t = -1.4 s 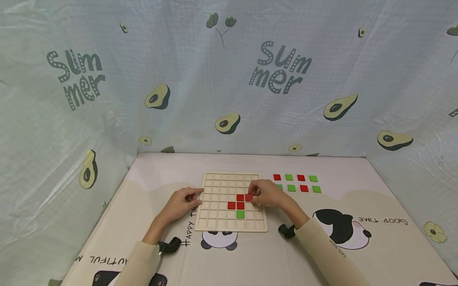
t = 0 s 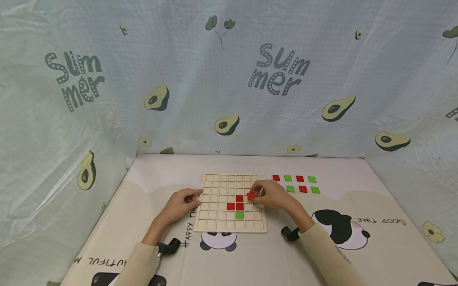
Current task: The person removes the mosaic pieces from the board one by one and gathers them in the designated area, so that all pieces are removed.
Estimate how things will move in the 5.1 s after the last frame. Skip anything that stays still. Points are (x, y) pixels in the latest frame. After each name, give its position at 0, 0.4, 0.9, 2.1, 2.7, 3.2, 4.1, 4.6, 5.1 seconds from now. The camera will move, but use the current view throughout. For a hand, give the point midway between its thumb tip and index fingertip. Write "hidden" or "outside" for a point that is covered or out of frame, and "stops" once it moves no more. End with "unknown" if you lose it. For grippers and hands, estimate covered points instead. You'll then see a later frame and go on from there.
red square mosaic tile: (251, 196) (258, 196) (267, 196) (280, 198) (282, 202) stops
right hand: (248, 198) (256, 197) (266, 197) (280, 200) stops

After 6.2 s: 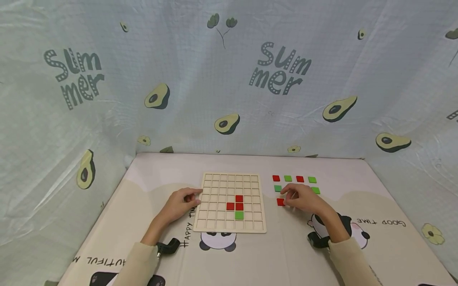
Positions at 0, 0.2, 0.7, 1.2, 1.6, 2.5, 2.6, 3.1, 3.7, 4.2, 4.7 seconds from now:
right hand: (280, 199) (279, 199) (269, 195) (248, 195) (238, 196) stops

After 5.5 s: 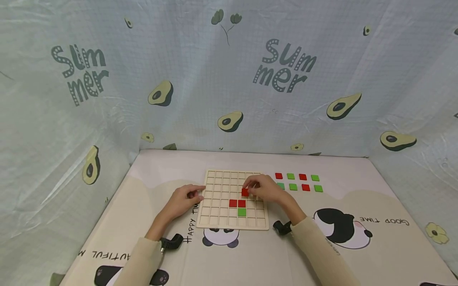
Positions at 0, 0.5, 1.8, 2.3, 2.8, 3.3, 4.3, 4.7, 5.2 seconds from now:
red square mosaic tile: (245, 192) (264, 188) (298, 197) stops
right hand: (243, 190) (262, 186) (296, 195) (294, 199) (294, 200) (294, 201) (294, 200) (295, 197) (292, 193)

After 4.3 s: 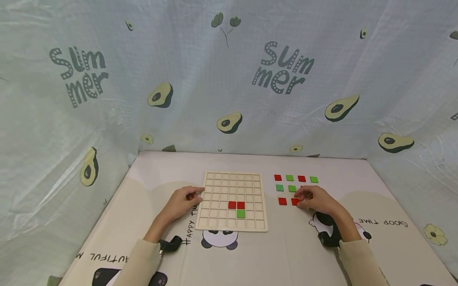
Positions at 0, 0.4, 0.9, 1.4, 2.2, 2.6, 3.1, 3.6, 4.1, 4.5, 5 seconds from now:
right hand: (293, 202) (294, 199) (290, 195) (282, 196) (254, 198) (243, 201) (239, 205) stops

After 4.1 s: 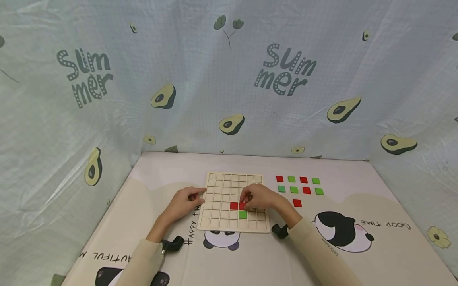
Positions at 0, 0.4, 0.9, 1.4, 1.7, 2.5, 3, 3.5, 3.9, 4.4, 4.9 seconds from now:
red square mosaic tile: (242, 206) (243, 206) (242, 206) (243, 206) (242, 205) (243, 203) (249, 199) (263, 197) (276, 195) (290, 194) (302, 194)
right hand: (239, 206) (239, 207) (240, 206) (240, 205) (239, 205) (240, 204) (246, 201) (261, 198) (275, 197) (288, 196) (299, 195)

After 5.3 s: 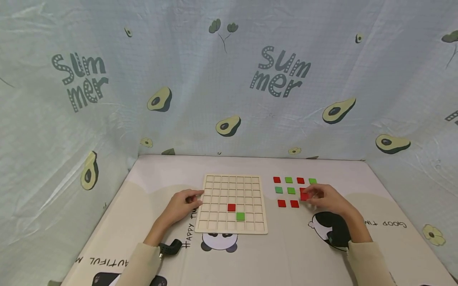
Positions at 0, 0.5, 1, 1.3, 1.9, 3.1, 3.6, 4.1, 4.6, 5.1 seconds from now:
right hand: (302, 197) (304, 202) (304, 203) (304, 204) (304, 204) (301, 200) (296, 195) (291, 196) (277, 197) (259, 196)

